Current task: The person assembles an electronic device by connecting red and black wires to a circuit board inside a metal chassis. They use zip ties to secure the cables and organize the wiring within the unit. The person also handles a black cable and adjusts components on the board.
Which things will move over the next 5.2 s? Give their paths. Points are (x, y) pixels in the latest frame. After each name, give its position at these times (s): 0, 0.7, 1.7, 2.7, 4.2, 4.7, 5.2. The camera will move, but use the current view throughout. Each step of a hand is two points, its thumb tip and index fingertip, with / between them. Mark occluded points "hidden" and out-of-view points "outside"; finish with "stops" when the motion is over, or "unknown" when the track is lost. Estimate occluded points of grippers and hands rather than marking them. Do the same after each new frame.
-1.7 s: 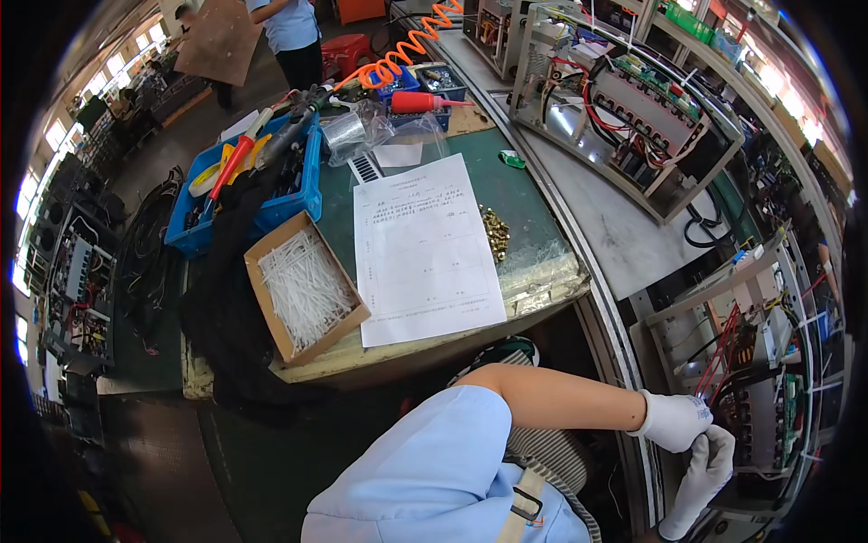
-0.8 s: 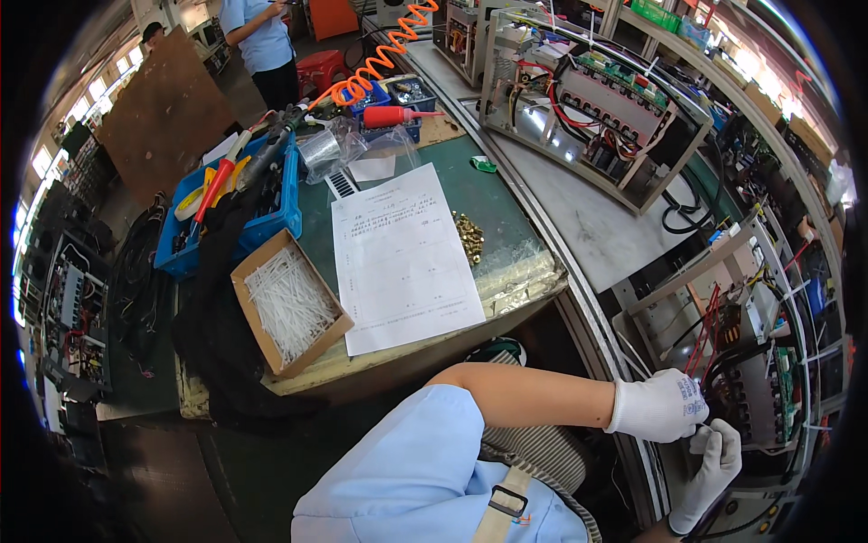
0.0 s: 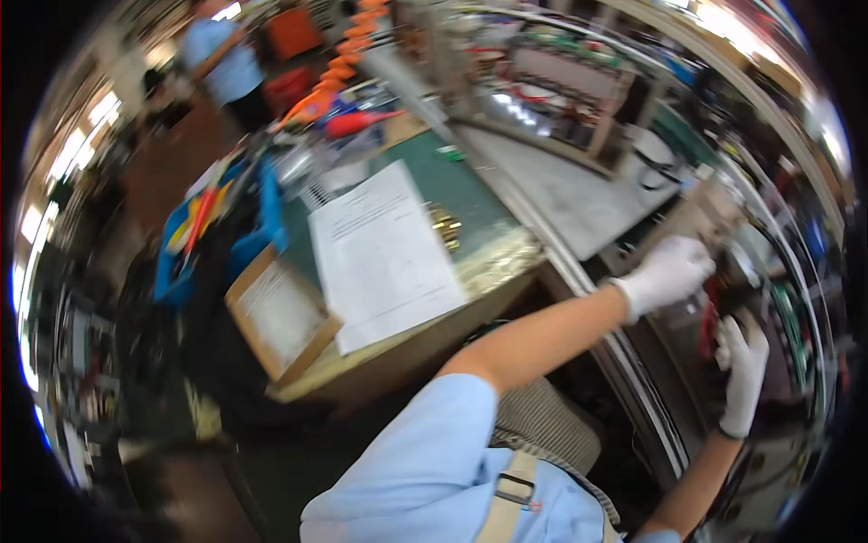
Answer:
red and black wire bundle: (711, 323) (728, 306) (717, 299) (725, 300) (720, 312) stops
white zip tie: hidden hidden (629, 274) (652, 256) hidden hidden hidden
left hand: (709, 261)/(697, 268) (733, 299)/(727, 299) (708, 299)/(714, 294) (714, 301)/(712, 291) (731, 312)/(726, 300) stops
right hand: (729, 320)/(728, 311) (721, 305)/(721, 310) (721, 292)/(718, 298) (741, 304)/(732, 321) (744, 330)/(743, 310) stops

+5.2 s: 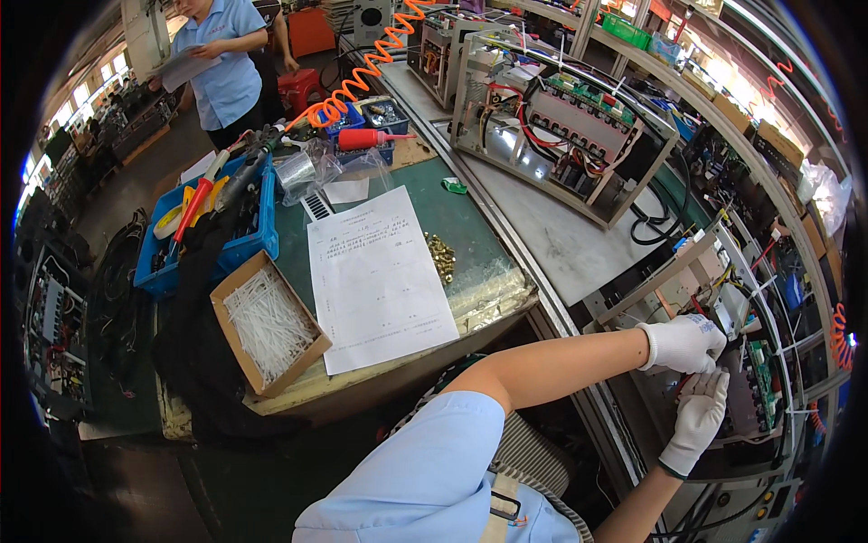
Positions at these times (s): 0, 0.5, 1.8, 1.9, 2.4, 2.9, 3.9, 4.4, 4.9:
white zip tie: hidden (728, 352) (705, 363) hidden hidden hidden hidden hidden (704, 366)
white zip tie: hidden hidden hidden hidden hidden hidden (638, 418) (641, 401) (680, 369)
left hand: (710, 373)/(704, 360) (704, 360)/(695, 357) (685, 364)/(685, 360) (699, 389)/(691, 382) (704, 344)/(698, 356) (662, 398)/(658, 408) (616, 422)/(612, 422) (617, 396)/(630, 390) (670, 351)/(687, 355)
right hand: (723, 383)/(723, 368) (714, 374)/(712, 371) (675, 365)/(675, 360) (673, 361)/(678, 360) (665, 396)/(679, 376) (641, 407)/(626, 407) (655, 427)/(654, 419) (651, 425)/(668, 408) (657, 381)/(674, 370)

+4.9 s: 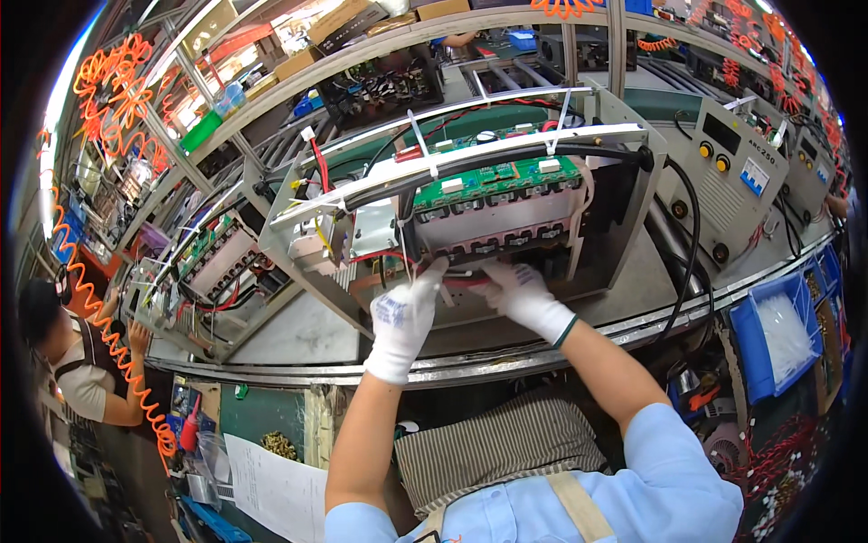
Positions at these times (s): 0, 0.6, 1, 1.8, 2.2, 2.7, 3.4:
red and black wire bundle: (454, 280) (446, 274) (440, 279) (449, 275) (447, 272) (434, 275) (432, 275)
left hand: (428, 284)/(440, 265) (422, 309)/(420, 291) (425, 291)/(420, 295) (448, 299)/(443, 295) (454, 282)/(451, 272) (444, 296)/(442, 286) (444, 296)/(442, 283)
right hand: (476, 287)/(477, 259) (449, 285)/(449, 270) (462, 272)/(454, 272) (463, 261)/(459, 260) (470, 283)/(466, 273) (470, 283)/(463, 273) (456, 294)/(454, 287)

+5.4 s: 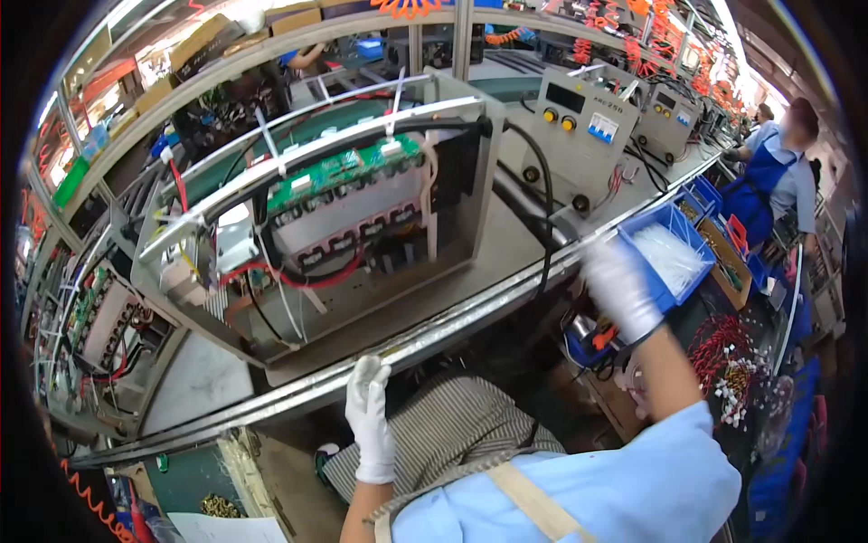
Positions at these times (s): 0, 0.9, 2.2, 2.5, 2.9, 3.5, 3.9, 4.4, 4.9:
open metal welder chassis: (325, 224) (335, 211) (308, 222) stops
black power cable: (548, 204) (548, 204) (569, 369) (622, 342) (646, 188) (657, 217) (634, 187) (498, 100) (613, 387)
left hand: (374, 376)/(370, 354) (261, 324)/(224, 311) (608, 286)/(602, 278) (611, 383)/(588, 361) outside/(427, 32) (472, 29)/(391, 39) outside/(243, 1) (194, 38)/(217, 25) (586, 408)/(561, 374)
right hand: (593, 273)/(600, 262) (470, 122)/(484, 84) (519, 420)/(519, 416) (596, 382)/(592, 366) (595, 375)/(594, 369) (600, 389)/(599, 386) (639, 503)/(606, 489) (597, 449)/(594, 459) (560, 404)/(554, 383)

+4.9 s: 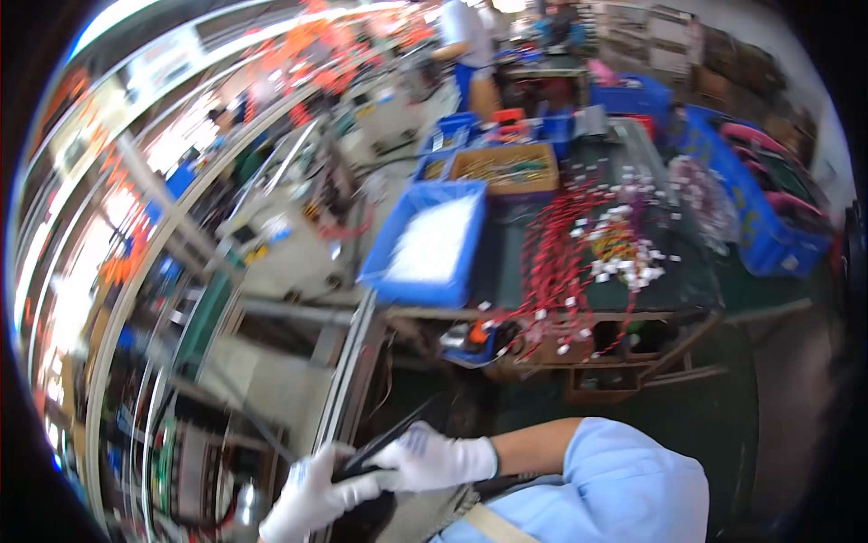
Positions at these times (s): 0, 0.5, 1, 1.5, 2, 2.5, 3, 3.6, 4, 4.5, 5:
black power cable: (359, 462) (393, 450) (394, 456) (403, 452) (397, 423) (414, 414) (407, 415) (420, 409) (420, 412) (428, 415) (431, 427)
white zip tie: hidden hidden hidden hidden (395, 454) (406, 441) (406, 441) (417, 429) (400, 430) (412, 428) (411, 429)
left hand: (375, 479)/(352, 463) (394, 463)/(377, 442) (388, 476)/(367, 468) (386, 467)/(363, 446) (404, 472)/(381, 456) (404, 448)/(406, 442) (389, 452)/(399, 447) (400, 438)/(404, 442) (404, 442)/(394, 435) (395, 443)/(407, 435) (404, 438)/(413, 447)
right hand: (367, 484)/(365, 465) (412, 452)/(402, 437) (379, 278)/(389, 272) (389, 450)/(376, 442) (408, 459)/(394, 435) (420, 452)/(402, 411) (424, 440)/(401, 406) (424, 424)/(408, 389) (420, 425)/(407, 401) (426, 435)/(408, 407) (428, 444)/(402, 416)

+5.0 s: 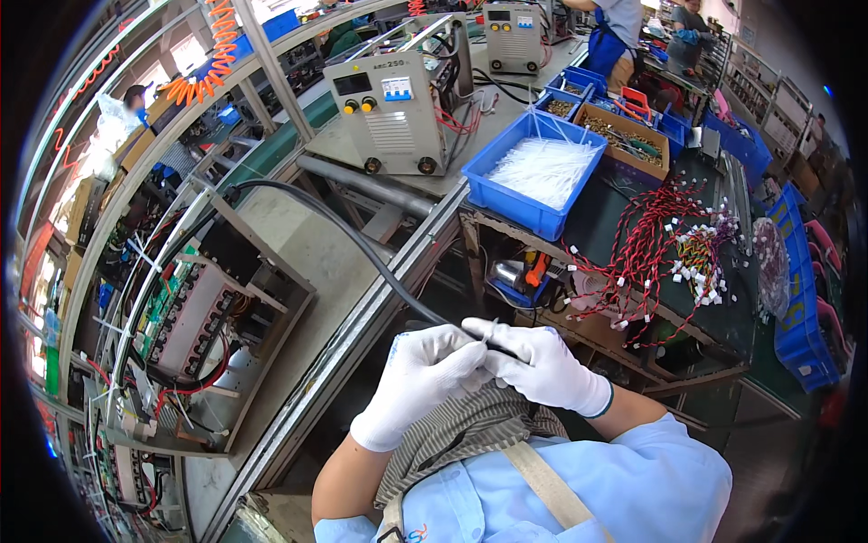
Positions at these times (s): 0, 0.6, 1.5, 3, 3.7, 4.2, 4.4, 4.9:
open metal welder chassis: (198, 323) (198, 323) (198, 323) (195, 319) (214, 296) (221, 301) (207, 318) (167, 377)
black power cable: (481, 346) (456, 349) (341, 207) (222, 165) (253, 124) (221, 147) (198, 167) (147, 251)
left hand: (484, 346)/(484, 360) (489, 380)/(487, 378) (309, 398)/(273, 381) (190, 417)/(184, 416) (223, 406)/(198, 407) (168, 468)/(185, 468) (165, 468)/(178, 471) (137, 483)/(141, 475)
right hand: (491, 362)/(473, 324) (497, 350)/(487, 328) (306, 161)/(297, 156) (244, 147)/(235, 131) (252, 134)/(255, 116) (230, 155)/(231, 132) (211, 173)/(213, 146) (154, 259)/(146, 222)

